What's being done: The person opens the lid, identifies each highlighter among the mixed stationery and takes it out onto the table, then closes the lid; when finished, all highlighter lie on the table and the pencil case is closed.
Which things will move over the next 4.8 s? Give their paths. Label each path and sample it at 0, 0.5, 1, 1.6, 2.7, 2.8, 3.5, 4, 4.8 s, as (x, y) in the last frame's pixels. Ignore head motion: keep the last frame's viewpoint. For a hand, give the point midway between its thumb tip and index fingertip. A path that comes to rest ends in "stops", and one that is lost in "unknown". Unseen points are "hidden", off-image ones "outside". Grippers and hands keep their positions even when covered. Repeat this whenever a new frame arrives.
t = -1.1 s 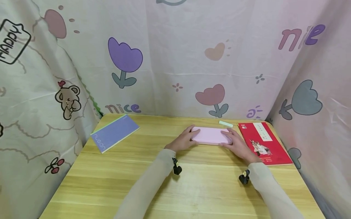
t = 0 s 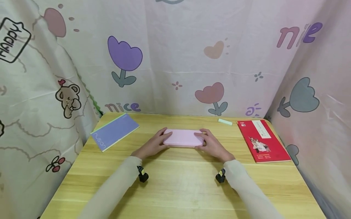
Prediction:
pink pencil case: (183, 138) (173, 140) (170, 140) (169, 140) (169, 140) (169, 140) (170, 140) stops
left hand: (167, 140) (155, 142) (153, 143) (155, 142) (154, 140) (155, 139) (151, 135) (148, 138) (152, 136)
right hand: (192, 142) (181, 143) (178, 143) (177, 142) (177, 141) (177, 141) (178, 135) (179, 128) (188, 126)

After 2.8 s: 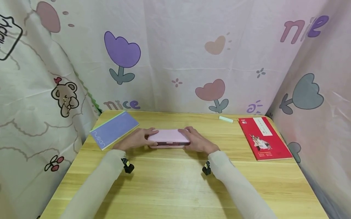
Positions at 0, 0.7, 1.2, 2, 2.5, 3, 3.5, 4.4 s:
right hand: (177, 139) (178, 133) (179, 127) (188, 124) (177, 138) (171, 144) stops

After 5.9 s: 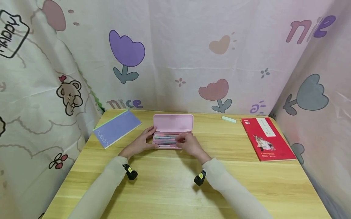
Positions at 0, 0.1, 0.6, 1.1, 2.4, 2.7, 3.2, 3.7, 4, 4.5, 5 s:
gray-purple highlighter: hidden hidden (171, 142) (187, 132) (213, 130) stops
right hand: (172, 143) (171, 145) (171, 146) (194, 133) (218, 131) (218, 131) (218, 131) (218, 131) (218, 130) (209, 126) (183, 141)

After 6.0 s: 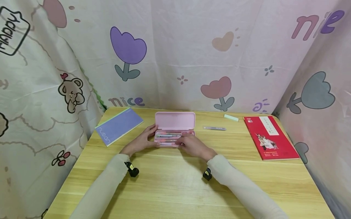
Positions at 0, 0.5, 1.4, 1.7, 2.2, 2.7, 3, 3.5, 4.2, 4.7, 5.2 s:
pale pink highlighter: (170, 144) (171, 141) (211, 131) (215, 133) stops
right hand: (173, 147) (175, 142) (217, 133) (221, 134) (223, 135) (222, 135) (222, 135) (222, 136) (221, 133) (197, 135) (176, 146)

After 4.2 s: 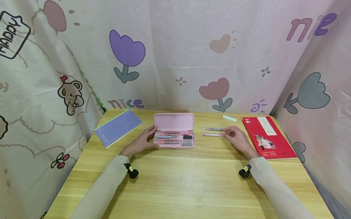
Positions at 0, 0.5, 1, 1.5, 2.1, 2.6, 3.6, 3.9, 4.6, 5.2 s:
peach-pink highlighter: (168, 142) (168, 142) (168, 142) (168, 142) (168, 146) (168, 146) (214, 137) (218, 141) stops
right hand: (220, 134) (196, 136) (175, 147) (174, 147) (173, 147) (175, 147) (220, 139) (224, 141) (221, 142) (221, 142)

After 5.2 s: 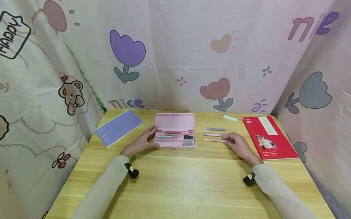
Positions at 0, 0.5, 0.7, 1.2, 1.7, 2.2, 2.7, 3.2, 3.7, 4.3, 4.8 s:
pink-purple highlighter: hidden hidden hidden hidden hidden hidden (169, 138) (170, 137) (175, 135) (202, 131) (216, 141)
right hand: (221, 142) (221, 142) (221, 142) (218, 135) (196, 131) (176, 140) (174, 141) (173, 139) (178, 134) (210, 132) (225, 142)

